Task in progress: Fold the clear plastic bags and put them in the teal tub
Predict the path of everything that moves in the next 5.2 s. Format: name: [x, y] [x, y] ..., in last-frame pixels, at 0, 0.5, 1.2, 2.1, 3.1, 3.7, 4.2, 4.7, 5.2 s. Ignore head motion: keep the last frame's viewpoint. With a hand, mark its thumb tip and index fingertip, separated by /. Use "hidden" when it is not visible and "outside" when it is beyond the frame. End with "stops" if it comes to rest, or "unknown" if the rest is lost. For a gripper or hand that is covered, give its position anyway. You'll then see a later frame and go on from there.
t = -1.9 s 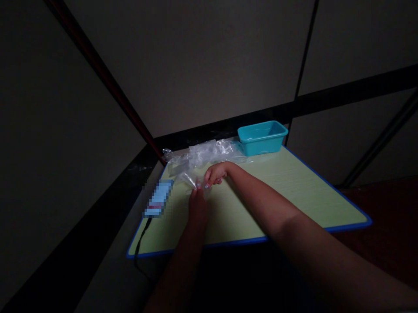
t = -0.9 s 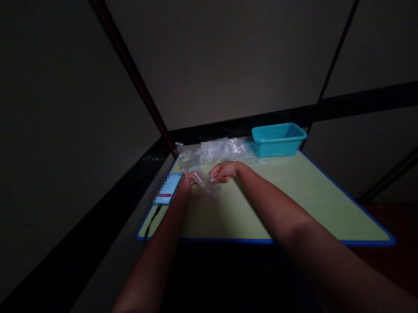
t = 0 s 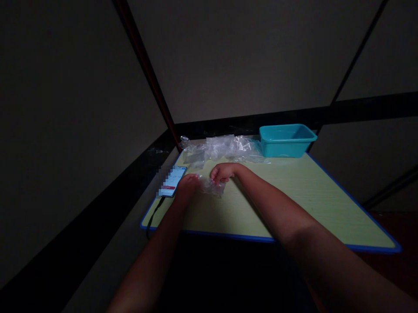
left hand: [197, 175]/[199, 176] [197, 180]/[194, 173] [195, 182]/[194, 173] [205, 204]/[202, 192] [207, 207]/[212, 194] [209, 210]/[215, 199] [208, 206]/[206, 191] [213, 202]/[208, 187] [208, 196]/[204, 183]
right hand: [213, 186]/[214, 183] [210, 183]/[214, 184] [211, 186]/[210, 183] [214, 185]/[209, 180] [213, 188]/[206, 181] [219, 190]/[206, 183] [217, 189]/[206, 182] [215, 190]/[205, 177] [212, 187]/[206, 176]

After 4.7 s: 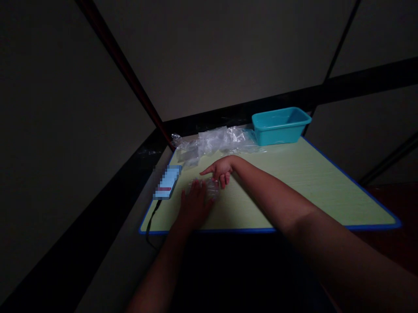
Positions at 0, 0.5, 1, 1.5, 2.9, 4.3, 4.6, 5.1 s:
small clear plastic bag: [208, 187] [209, 186] [208, 183] [204, 186] [212, 179] [226, 176] [219, 177] [220, 175]
left hand: [211, 198]/[204, 184] [205, 193]/[201, 180] [207, 193]/[201, 181] [201, 190]/[200, 179] [216, 161]/[214, 165] [227, 178]/[228, 168] [217, 170]/[215, 162] unknown
right hand: [212, 186]/[201, 174] [208, 184]/[202, 173] [207, 177]/[205, 168] [210, 195]/[204, 181] [227, 198]/[218, 179] [229, 199]/[222, 180] unknown

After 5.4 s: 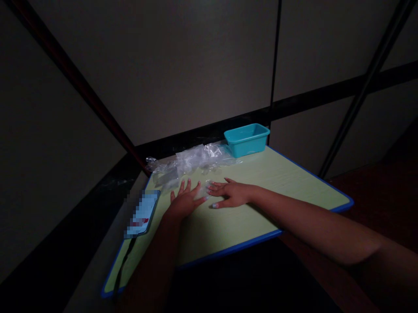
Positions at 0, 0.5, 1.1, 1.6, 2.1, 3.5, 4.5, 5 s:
left hand: [205, 198]/[200, 183] [190, 184]/[191, 180] [181, 197]/[190, 197] [186, 198]/[189, 202] [184, 197]/[187, 203] [183, 198]/[188, 204] [179, 196]/[186, 195] [185, 199]/[188, 188]
right hand: [215, 209]/[205, 192] [216, 207]/[210, 187] [214, 209]/[205, 193] [208, 218]/[198, 197] [202, 214]/[196, 201] [198, 213]/[190, 200] stops

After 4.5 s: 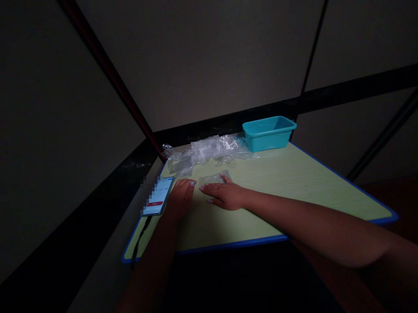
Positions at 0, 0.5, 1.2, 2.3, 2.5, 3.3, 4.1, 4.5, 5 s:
left hand: [192, 183]/[198, 183] [198, 187]/[201, 177] [199, 187]/[203, 185] [207, 174]/[200, 179] [205, 174]/[202, 177] [202, 179]/[200, 181] [208, 175]/[205, 167] [239, 185]/[234, 168] [235, 183]/[226, 171]
right hand: [210, 202]/[200, 190] [209, 203]/[199, 189] [216, 187]/[217, 172] unknown

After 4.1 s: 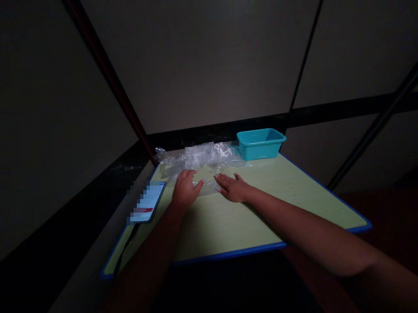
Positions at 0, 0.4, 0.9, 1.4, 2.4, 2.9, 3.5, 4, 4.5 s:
left hand: [202, 181]/[199, 174] [233, 193]/[228, 175] [229, 190]/[220, 178] [221, 192]/[215, 182] [223, 192]/[218, 181] [212, 188]/[205, 178] [201, 178]/[201, 170] [199, 179]/[201, 176] [159, 167]/[175, 171]

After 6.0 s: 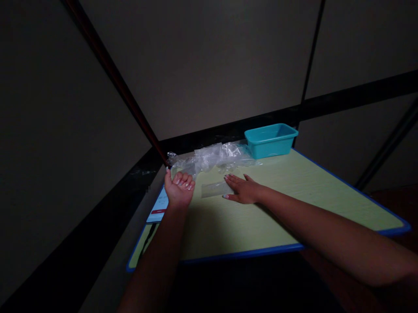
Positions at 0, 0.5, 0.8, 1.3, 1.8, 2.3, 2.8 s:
left hand: [169, 168]/[176, 184] [193, 170]/[198, 184] [229, 194]/[228, 183] [232, 190]/[226, 181] [220, 188]/[207, 182] [230, 193]/[227, 182] [217, 187]/[203, 181]

